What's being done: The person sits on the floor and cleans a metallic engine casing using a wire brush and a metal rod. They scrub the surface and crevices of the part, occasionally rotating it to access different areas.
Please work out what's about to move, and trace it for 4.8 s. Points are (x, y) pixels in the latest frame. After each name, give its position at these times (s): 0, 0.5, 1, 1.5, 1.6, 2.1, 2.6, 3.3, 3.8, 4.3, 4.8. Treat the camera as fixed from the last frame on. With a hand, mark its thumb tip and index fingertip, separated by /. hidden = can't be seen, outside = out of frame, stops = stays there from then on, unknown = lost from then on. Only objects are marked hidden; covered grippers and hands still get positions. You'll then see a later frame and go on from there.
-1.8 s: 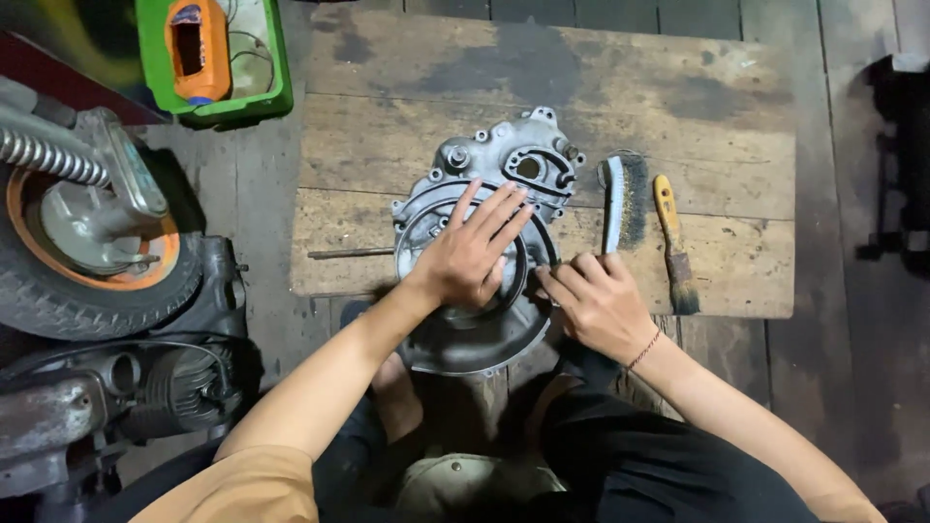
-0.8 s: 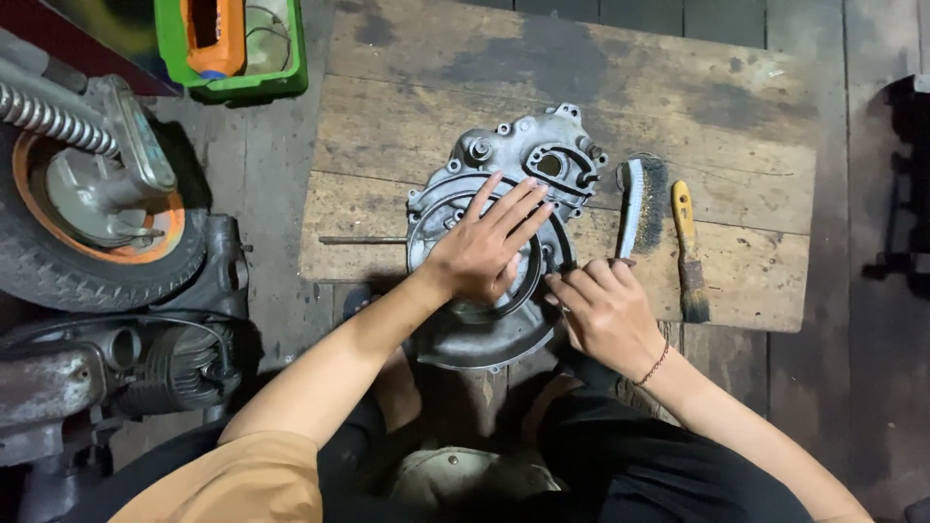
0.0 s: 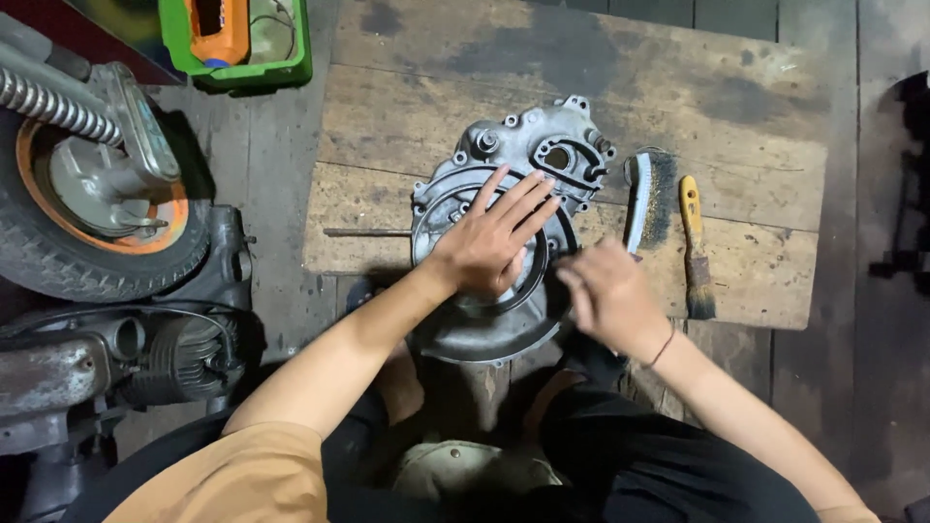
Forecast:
left hand: (520, 250)/(561, 199) (522, 249)/(561, 198) (522, 251)/(563, 199) (523, 250)/(562, 198) (523, 250)/(562, 199) (523, 249)/(564, 201) (501, 183)/(488, 111) (459, 140)/(455, 138) stops
right hand: (564, 273)/(559, 273) (557, 266)/(553, 262) (573, 277)/(561, 260) (572, 268)/(567, 254) (564, 279)/(560, 269) (580, 272)/(570, 271) (585, 262)/(575, 261) (588, 261)/(582, 259) (588, 262)/(576, 253) (586, 262)/(571, 255) (574, 273)/(563, 265)

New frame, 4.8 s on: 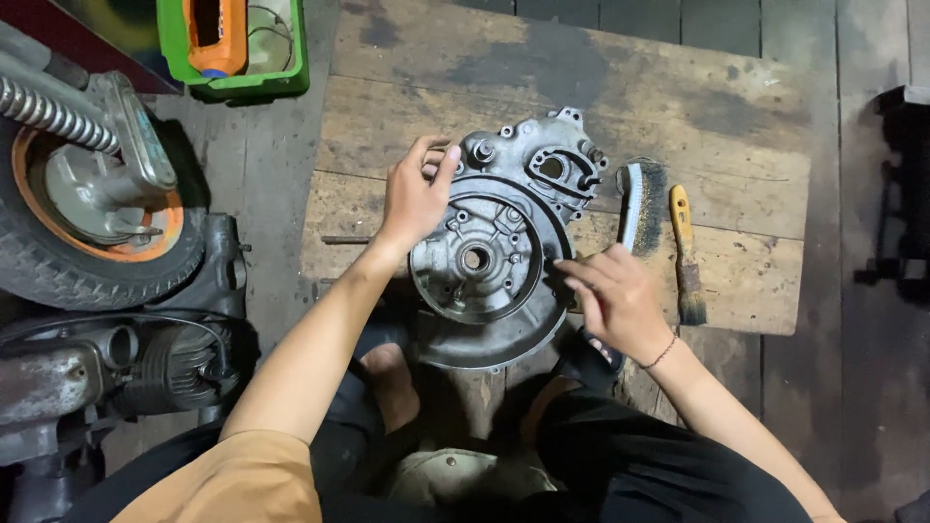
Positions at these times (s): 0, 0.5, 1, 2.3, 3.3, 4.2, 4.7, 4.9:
right hand: (570, 280)/(559, 272) (575, 274)/(565, 269) (573, 276)/(567, 267) (547, 272)/(548, 276) (560, 268)/(557, 263) (564, 283)/(559, 276) stops

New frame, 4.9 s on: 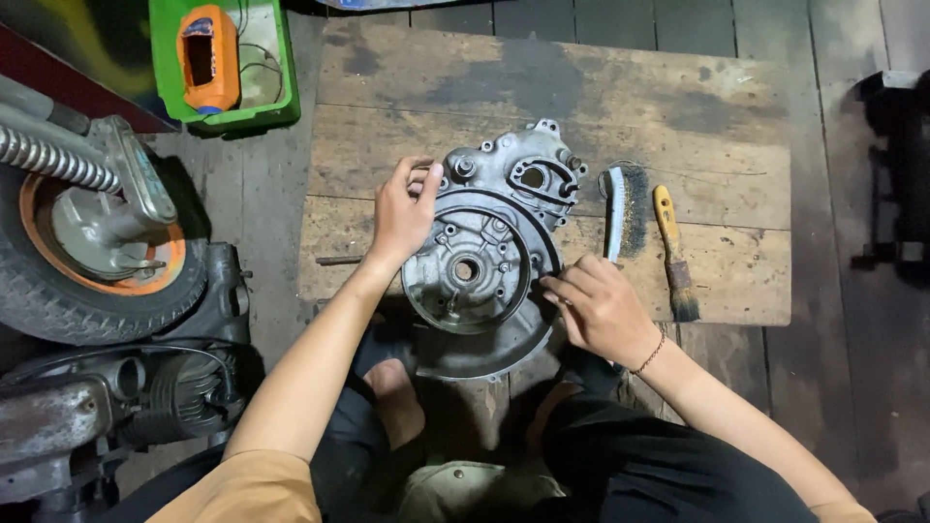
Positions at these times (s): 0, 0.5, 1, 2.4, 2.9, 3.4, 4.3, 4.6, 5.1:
small flat metal scraper rod: (549, 283) (551, 282) (541, 285) (548, 274) (545, 284) (580, 271) (558, 265) stops
right hand: (546, 293)/(547, 286) (552, 299)/(544, 289) (539, 306)/(534, 288) (550, 289)/(546, 275) (544, 303)/(539, 292) (579, 275)/(574, 270) (558, 273)/(561, 270) (553, 274)/(561, 276) (543, 276)/(544, 274)

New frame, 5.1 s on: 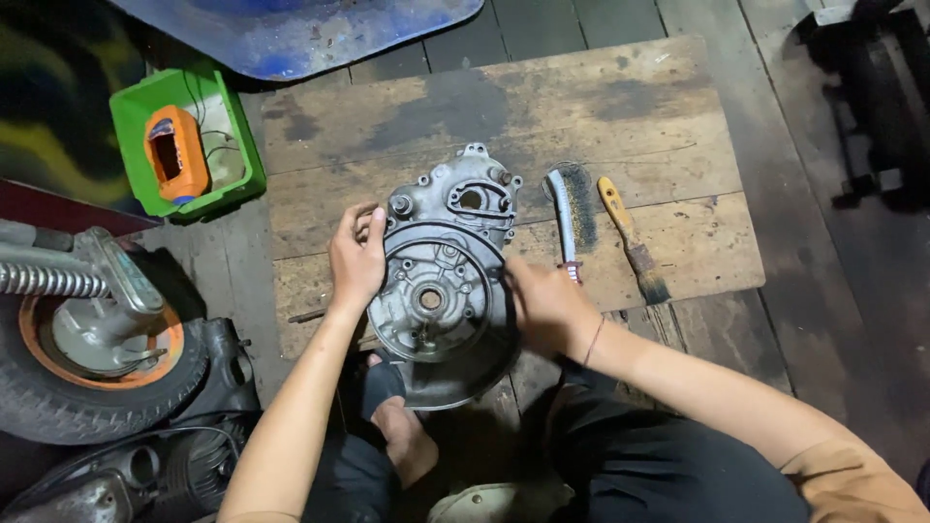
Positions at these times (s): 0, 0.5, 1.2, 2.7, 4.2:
right hand: (502, 290)/(504, 287) (507, 299)/(503, 285) (525, 278)/(519, 265) (537, 308)/(517, 287) (514, 302)/(497, 281)

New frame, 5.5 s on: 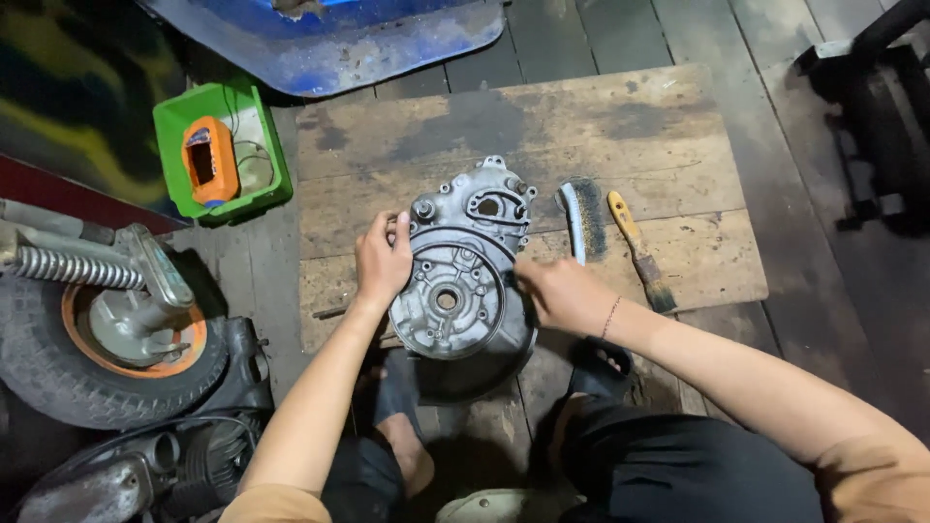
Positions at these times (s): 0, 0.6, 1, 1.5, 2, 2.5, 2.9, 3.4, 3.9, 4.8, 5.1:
small flat metal scraper rod: (517, 273) (498, 271) (505, 258) (512, 254) (514, 261) (508, 255) (500, 274) (503, 265) (493, 273) (499, 255) (499, 259)
left hand: (403, 216)/(403, 217) (401, 217)/(400, 218) (398, 208)/(396, 200) (486, 300)/(500, 249) (466, 278)/(471, 228) (465, 274)/(478, 227) stops
right hand: (532, 294)/(519, 282) (527, 294)/(505, 277) (539, 291)/(510, 259) (537, 274)/(516, 255) (535, 287)/(518, 269) (535, 281)/(513, 260) (527, 299)/(508, 278) (522, 288)/(503, 272) (509, 297)/(491, 278) (524, 272)/(503, 252) (527, 282)/(506, 260)

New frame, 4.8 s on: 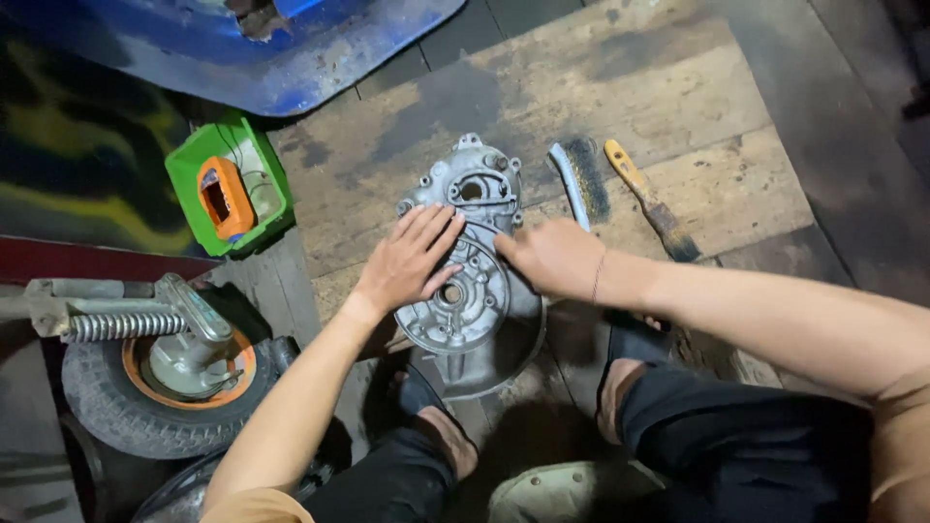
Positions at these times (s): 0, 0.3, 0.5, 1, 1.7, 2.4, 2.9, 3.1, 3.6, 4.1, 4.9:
small flat metal scraper rod: (496, 240) (497, 244) (501, 237) (500, 256) (489, 249) (489, 258) (489, 247) (490, 263) (485, 254) (496, 235) (533, 242)
right hand: (524, 253)/(500, 236) (530, 262)/(506, 244) (530, 261)/(511, 243) (516, 269)/(513, 263) (511, 260)/(509, 253) (508, 273)/(500, 262) (514, 264)/(496, 246) (507, 280)/(500, 270) (507, 268)/(496, 258) (522, 261)/(511, 243) (529, 261)/(532, 250)

